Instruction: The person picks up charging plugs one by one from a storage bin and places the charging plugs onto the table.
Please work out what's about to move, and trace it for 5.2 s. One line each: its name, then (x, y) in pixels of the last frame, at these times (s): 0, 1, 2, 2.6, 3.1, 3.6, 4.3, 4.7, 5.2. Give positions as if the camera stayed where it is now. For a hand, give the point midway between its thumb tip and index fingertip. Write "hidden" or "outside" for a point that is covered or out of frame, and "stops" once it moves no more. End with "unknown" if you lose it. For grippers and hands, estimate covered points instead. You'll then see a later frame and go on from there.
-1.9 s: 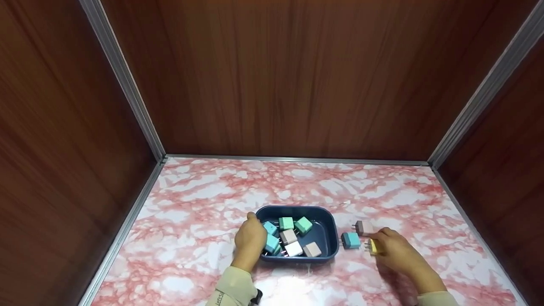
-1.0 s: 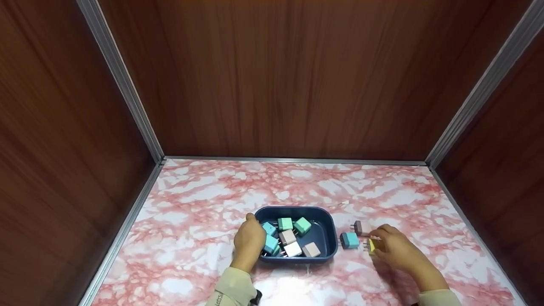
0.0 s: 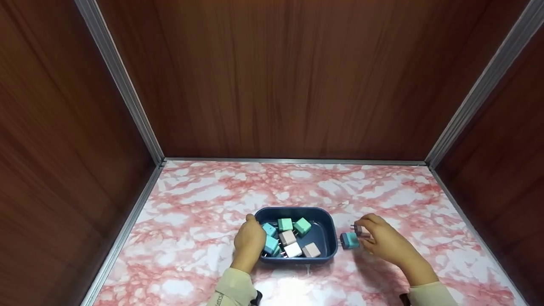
right hand: (360, 229) (326, 233) (298, 237) (284, 238) (280, 241) (275, 241) (279, 245) stops

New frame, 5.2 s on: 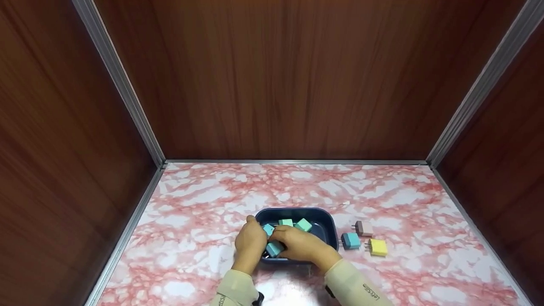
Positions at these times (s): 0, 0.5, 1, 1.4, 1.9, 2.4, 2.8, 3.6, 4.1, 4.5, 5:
blue charging plug: (275, 248) (287, 238) (298, 233) (309, 231) (317, 231) (327, 231) (333, 228) (348, 234) (354, 239) (357, 244) (355, 251)
right hand: (277, 247) (289, 237) (299, 232) (310, 230) (318, 231) (327, 229) (333, 227) (349, 233) (355, 237) (357, 242) (356, 249)

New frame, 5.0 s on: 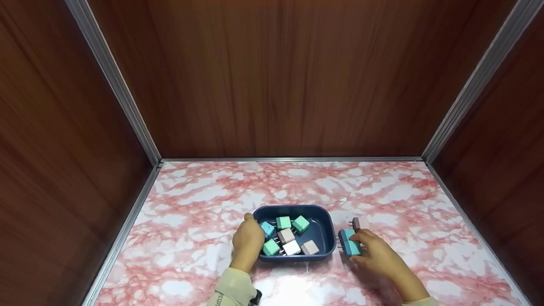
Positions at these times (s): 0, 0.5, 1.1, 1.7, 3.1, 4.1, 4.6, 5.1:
blue charging plug: (352, 247) (350, 251) (350, 255) (350, 256) (347, 261) stops
right hand: (353, 245) (353, 250) (352, 251) (352, 253) (340, 233) (319, 234) (312, 238) (311, 242)

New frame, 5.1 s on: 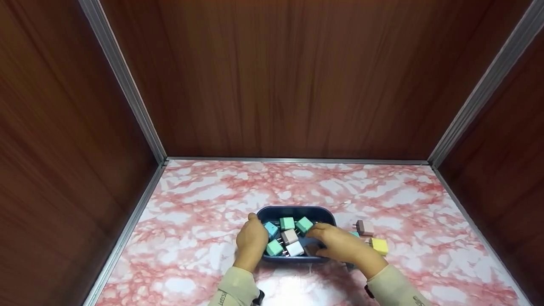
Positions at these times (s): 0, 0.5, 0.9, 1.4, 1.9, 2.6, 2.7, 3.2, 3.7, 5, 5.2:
pale pink charging plug: (312, 249) (312, 249) (313, 250) (313, 250) (312, 250) (315, 249) (316, 249) (320, 245) (327, 235) (345, 221) (346, 218)
right hand: (315, 243) (312, 245) (312, 246) (318, 248) (321, 249) (320, 248) (321, 248) (322, 240) (329, 231) (352, 220) (352, 218)

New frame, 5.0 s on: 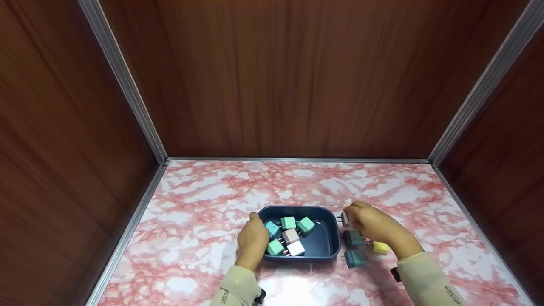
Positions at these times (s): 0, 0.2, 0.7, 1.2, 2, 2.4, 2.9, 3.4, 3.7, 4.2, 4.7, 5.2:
right hand: (352, 219) (353, 217) (351, 216) (346, 218) (345, 220) (346, 218) (344, 217) (343, 211) (344, 209) (347, 206) (339, 203) (333, 205)

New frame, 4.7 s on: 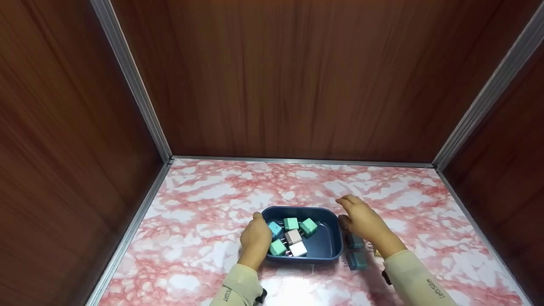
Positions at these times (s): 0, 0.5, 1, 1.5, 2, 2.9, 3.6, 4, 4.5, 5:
right hand: (343, 205) (336, 207) (326, 211) (316, 217) (311, 220) (306, 220) (310, 224) (311, 226) stops

